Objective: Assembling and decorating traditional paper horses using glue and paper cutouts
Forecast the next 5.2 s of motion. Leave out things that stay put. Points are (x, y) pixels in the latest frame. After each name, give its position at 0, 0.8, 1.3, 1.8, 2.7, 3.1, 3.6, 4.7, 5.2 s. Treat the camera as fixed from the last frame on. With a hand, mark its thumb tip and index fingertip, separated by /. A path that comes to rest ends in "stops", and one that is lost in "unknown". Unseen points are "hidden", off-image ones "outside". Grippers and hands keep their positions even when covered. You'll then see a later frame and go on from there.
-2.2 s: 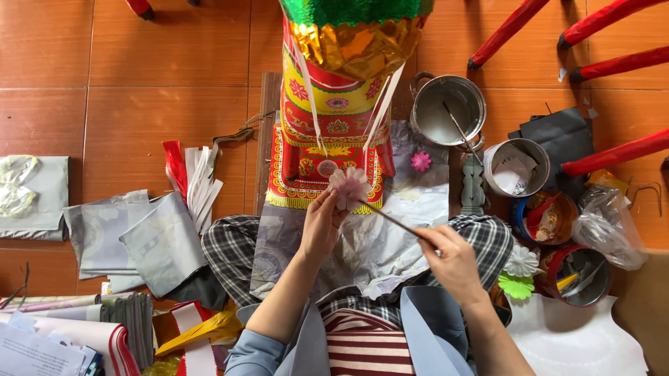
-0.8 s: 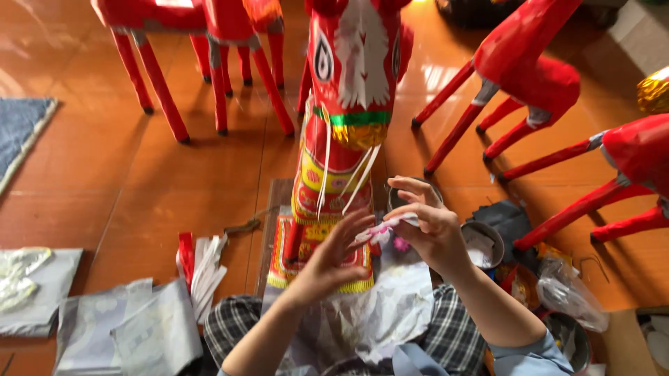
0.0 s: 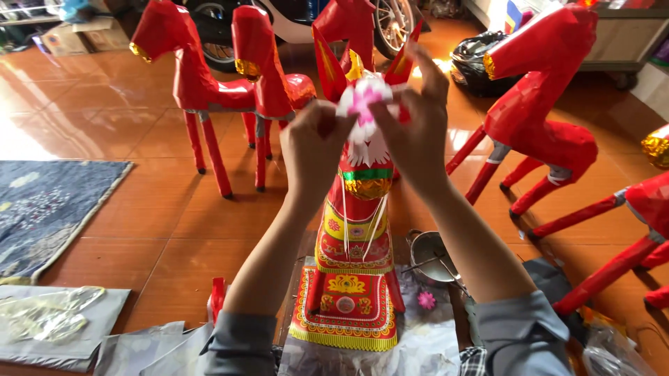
pink and white paper flower: (365, 103) (366, 88) (369, 87) (367, 90) (365, 91) (367, 91) (364, 93) hidden hidden
decorated red paper horse: (355, 209) (355, 209) (355, 209) (355, 209) (355, 209) (355, 209) (355, 209) (352, 230) (367, 217)
left hand: (356, 115)/(342, 126) (364, 92)/(321, 66) (366, 90)/(349, 75) (355, 101)/(339, 76) (343, 104)/(323, 74) (361, 108)/(318, 70) (357, 129)/(319, 83) (311, 291)/(304, 277) (324, 293)/(321, 287)
right hand: (368, 97)/(379, 112) (371, 89)/(424, 51) (375, 91)/(410, 60) (404, 107)/(417, 73) (403, 128)/(377, 118) (409, 136)/(390, 100) (419, 142)/(392, 133) (399, 283)/(396, 275) (391, 298)/(393, 289)

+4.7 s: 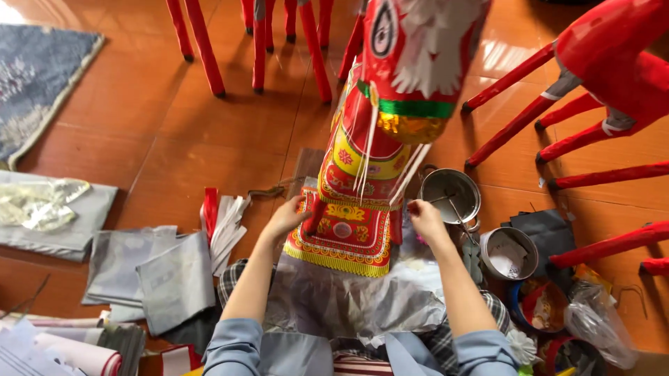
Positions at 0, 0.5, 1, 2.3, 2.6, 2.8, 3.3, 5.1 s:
decorated red paper horse: (366, 151) (384, 139) (303, 106) (85, 92) (80, 93) (85, 72) stops
left hand: (314, 212)/(307, 195) (327, 214)/(324, 208) (261, 228)/(258, 235) unknown
right hand: (408, 215)/(406, 206) (396, 228)/(399, 219) (321, 195)/(325, 207) (102, 145)/(98, 133) (109, 159)/(102, 142) (159, 198)/(151, 180) (357, 300)/(359, 293) outside

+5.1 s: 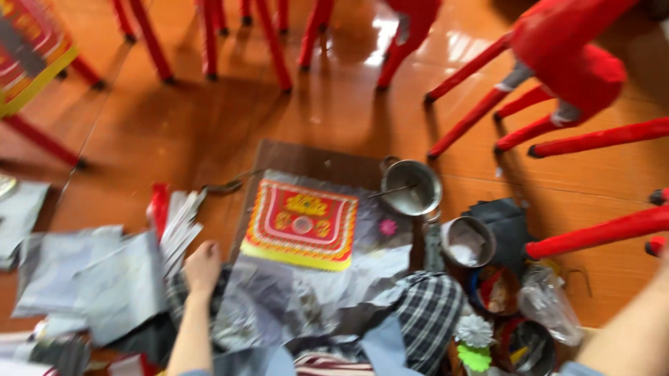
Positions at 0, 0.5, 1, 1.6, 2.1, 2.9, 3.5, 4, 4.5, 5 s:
thin dark glue brush: (391, 191) hidden hidden hidden hidden hidden (284, 128) (293, 127) (275, 122) (319, 150)
plain red paper horse: (627, 178) (453, 134) (313, 125) (329, 143) (324, 147) (319, 149) (328, 146) (327, 144) (323, 149) (323, 151)
left hand: (217, 245)/(216, 243) (216, 250)/(217, 249) (214, 250)/(216, 248) (218, 253)/(219, 252) (257, 237)/(247, 214) (265, 222)/(255, 210) (261, 215)/(253, 214) (258, 218)/(253, 213) (259, 219)/(253, 215) (264, 221)/(254, 206)
right hand: (659, 195)/outside (347, 145)/(372, 134) (234, 182)/(247, 167) (269, 209)/(286, 186) (383, 204)/(381, 203) (392, 226)/(387, 224) (288, 193)/(287, 168) (288, 174)/(289, 155) (282, 164)/(280, 147) (325, 196)/(318, 180)

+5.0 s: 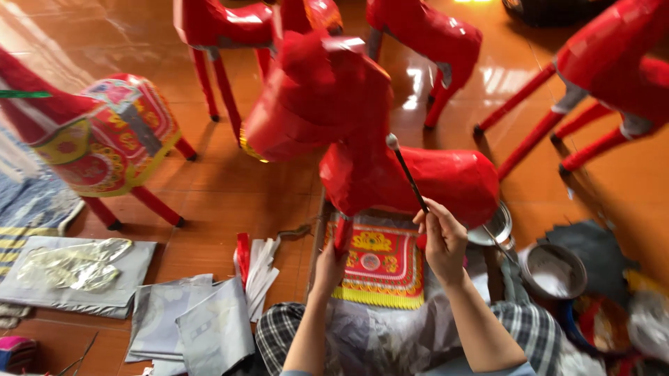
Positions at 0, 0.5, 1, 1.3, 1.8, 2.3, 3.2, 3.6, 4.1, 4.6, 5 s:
thin dark glue brush: (410, 179) (429, 264) (400, 283) (396, 285) (390, 299) (389, 303) (376, 296) (373, 302) (371, 305) (369, 296) (385, 294)
left hand: (349, 253)/(339, 240) (354, 269)/(351, 261) (386, 266)/(402, 266) (381, 266)/(401, 277) (379, 277)/(389, 298) (377, 282)/(384, 307) (365, 270)/(377, 295) (358, 273)/(368, 301) (353, 276)/(363, 306) (352, 269)/(368, 295) (350, 267)/(338, 250)
right hand: (430, 214)/(421, 200) (439, 291)/(441, 281) (415, 309)/(409, 300) (410, 311)/(406, 298) (403, 329)/(404, 311) (401, 332)/(403, 317) (388, 333)/(384, 315) (387, 335)/(385, 316) (385, 335)/(383, 318) (385, 330)/(382, 312) (406, 322)/(398, 308)

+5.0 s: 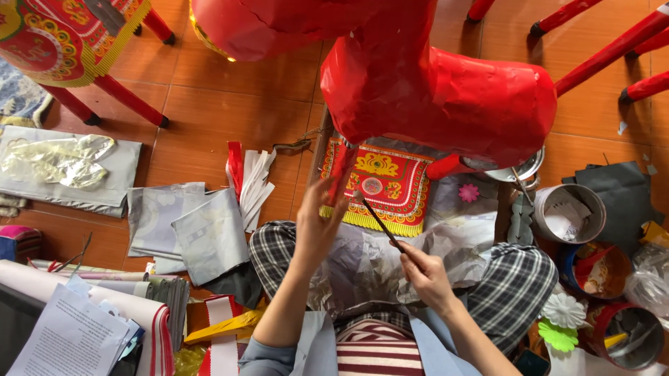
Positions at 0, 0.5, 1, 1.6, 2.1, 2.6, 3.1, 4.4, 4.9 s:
thin dark glue brush: (384, 227) (398, 191) (450, 181) (509, 169) (481, 185) (530, 196) (395, 181) (401, 208) (441, 196)
left hand: (347, 202)/(336, 179) (361, 198)/(361, 193) (368, 218)/(359, 185) (383, 223)/(363, 194) (361, 219)/(358, 198) (362, 224)/(360, 200) (359, 227)/(359, 200) (359, 229)/(358, 199) (365, 228)/(362, 211)
right hand: (402, 258)/(396, 242) (415, 213)/(405, 199) (511, 256)/(499, 244) (522, 175)/(520, 171) (481, 203)/(480, 194) (532, 223)/(521, 213) (412, 212)/(403, 194) (427, 230)/(422, 221) (515, 190)/(512, 188)

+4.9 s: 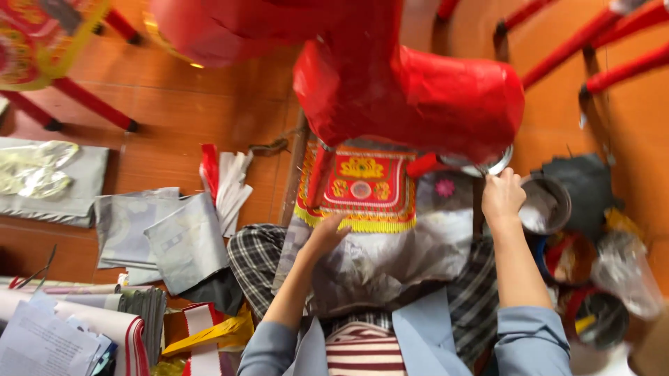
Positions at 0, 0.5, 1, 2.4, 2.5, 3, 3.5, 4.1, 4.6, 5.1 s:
thin dark glue brush: (424, 192) (460, 179) (487, 175) (481, 172) (480, 173) (483, 175) hidden hidden hidden hidden
gray scalloped paper cutout: (497, 209) (497, 209) (497, 209) (497, 209) (497, 209) (497, 209) (497, 209) (496, 197) (503, 197) (399, 203)
left hand: (352, 226)/(348, 210) (336, 184)/(315, 157) (333, 175)/(322, 165) (334, 180)/(320, 173) (333, 182)/(320, 171) (301, 206)/(296, 201) (291, 214)/(290, 209) (291, 217)/(292, 210) (292, 217)/(293, 211) (368, 222)/(369, 213)
right hand: (492, 185)/(489, 183) (464, 189)/(460, 183) (478, 187)/(477, 180) (481, 186)/(479, 181) (489, 182)/(488, 177) (491, 203)/(487, 197) (473, 187)/(472, 180) (494, 214)/(493, 214) (495, 209)/(503, 213) (401, 221)/(402, 211)

